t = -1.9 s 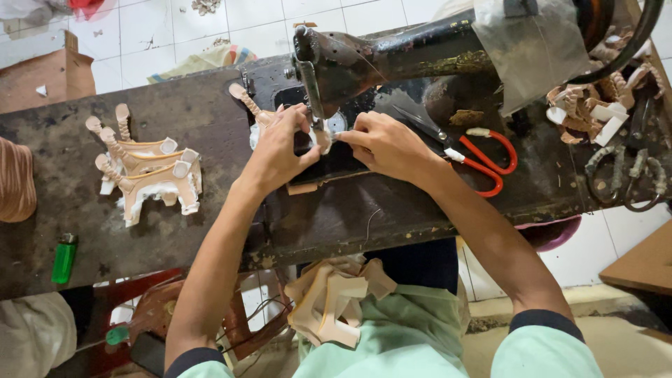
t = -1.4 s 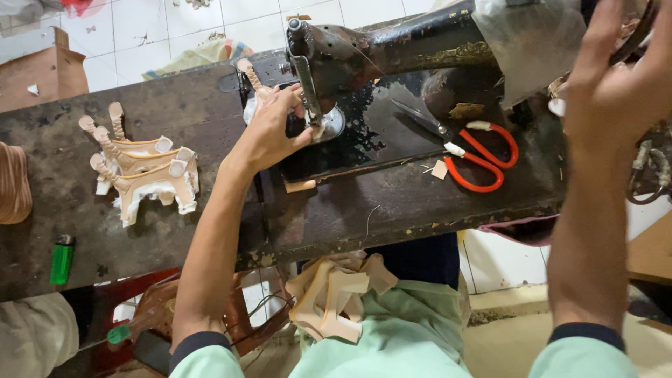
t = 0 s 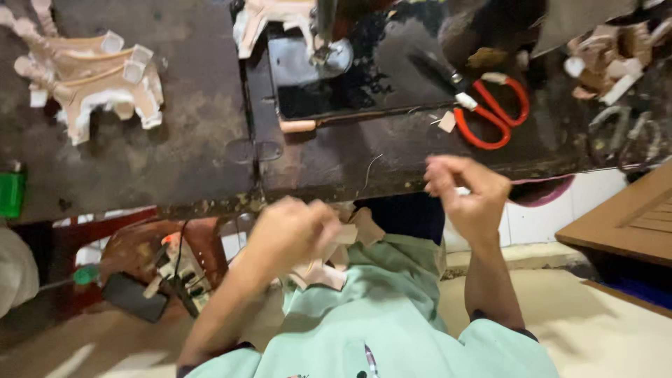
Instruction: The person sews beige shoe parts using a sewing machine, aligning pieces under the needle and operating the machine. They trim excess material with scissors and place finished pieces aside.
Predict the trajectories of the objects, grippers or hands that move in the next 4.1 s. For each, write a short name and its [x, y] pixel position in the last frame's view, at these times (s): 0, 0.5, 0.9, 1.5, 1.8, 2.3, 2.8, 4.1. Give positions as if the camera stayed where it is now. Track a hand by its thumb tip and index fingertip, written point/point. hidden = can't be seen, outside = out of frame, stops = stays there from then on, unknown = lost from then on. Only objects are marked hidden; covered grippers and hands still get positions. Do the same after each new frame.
beige U-shaped shoe part: [338, 239] [354, 244] [365, 145] [374, 161] [371, 155] [360, 157] [363, 127] [355, 101]
left hand: [322, 222]/[316, 213] [336, 255]/[327, 238] [343, 163]/[336, 149] [354, 167]/[355, 157] [355, 163]/[355, 153] [338, 150]/[344, 138] [325, 123]/[324, 106] [314, 109]/[316, 95]
right hand: [436, 166]/[434, 160] [365, 216]/[368, 218] [365, 171]/[366, 156] [361, 171]/[362, 163] [371, 155]/[369, 140] [357, 157]/[355, 144] [343, 95]/[356, 81] [345, 20]/outside

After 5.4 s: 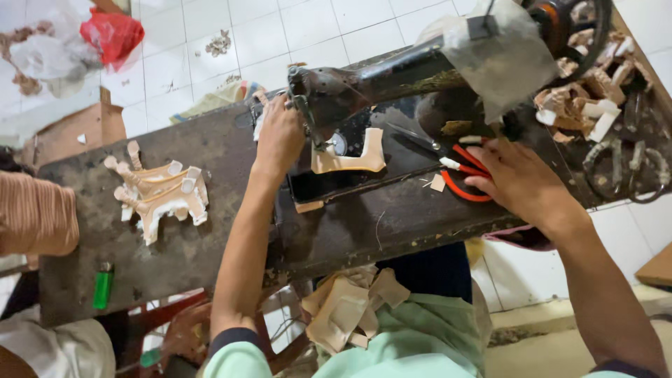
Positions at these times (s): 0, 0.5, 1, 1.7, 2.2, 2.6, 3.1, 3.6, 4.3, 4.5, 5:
beige shoe part with ribbed tab: [260, 118] [257, 90] [254, 91] [289, 107] [178, 179] stops
beige U-shaped shoe part: [352, 162] [352, 162] [352, 162] [352, 162] [352, 162] [358, 162] [349, 140] [351, 141] [359, 139] [356, 142] [357, 164]
red-handled scissors: [454, 158] [444, 152] [379, 156] [404, 152] [472, 148] [453, 155] [463, 158] stops
left hand: [302, 122]/[300, 111] [308, 118]/[301, 106] [299, 115]/[297, 107] [284, 96]/[280, 81] [245, 180]/[239, 167] [344, 174]/[345, 156] [340, 161]/[339, 139] [340, 156]/[338, 137] [350, 147]/[347, 131] [348, 147]/[346, 135] [355, 175]/[354, 159]
right hand: [466, 177]/[471, 142] [444, 170]/[440, 131] [360, 172]/[385, 144] [393, 163]/[416, 135] [472, 156]/[486, 124] [463, 160]/[469, 136] [364, 145]/[379, 103] [349, 151]/[348, 139] [354, 144]/[357, 136] [355, 148]/[356, 139] [355, 116]/[363, 120]

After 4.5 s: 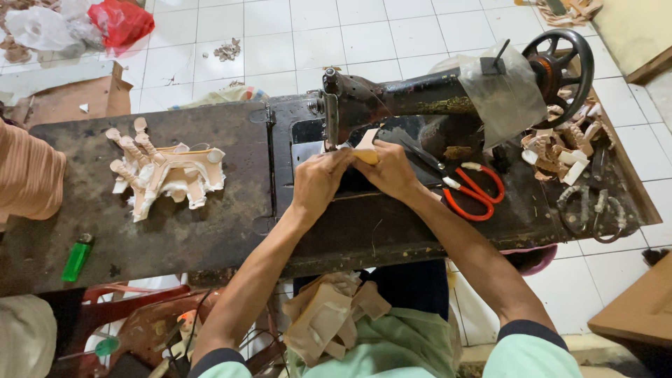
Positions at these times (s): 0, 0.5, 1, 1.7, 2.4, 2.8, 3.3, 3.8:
beige U-shaped shoe part: [363, 152] [359, 174] [358, 172] [354, 176] [349, 164] [341, 163] stops
left hand: [350, 159]/[349, 148] [351, 187]/[353, 171] [347, 194]/[351, 174] [338, 188]/[341, 175] [327, 181]/[330, 169] [332, 189]/[338, 174] [334, 200]/[337, 184] [327, 198]/[337, 179]
right hand: [355, 162]/[356, 154] [357, 134]/[363, 139] [359, 145]/[356, 140] [354, 146]/[356, 149] [354, 196]/[359, 180] [358, 195]/[346, 187] [360, 201]/[357, 193] [357, 196]/[356, 188]

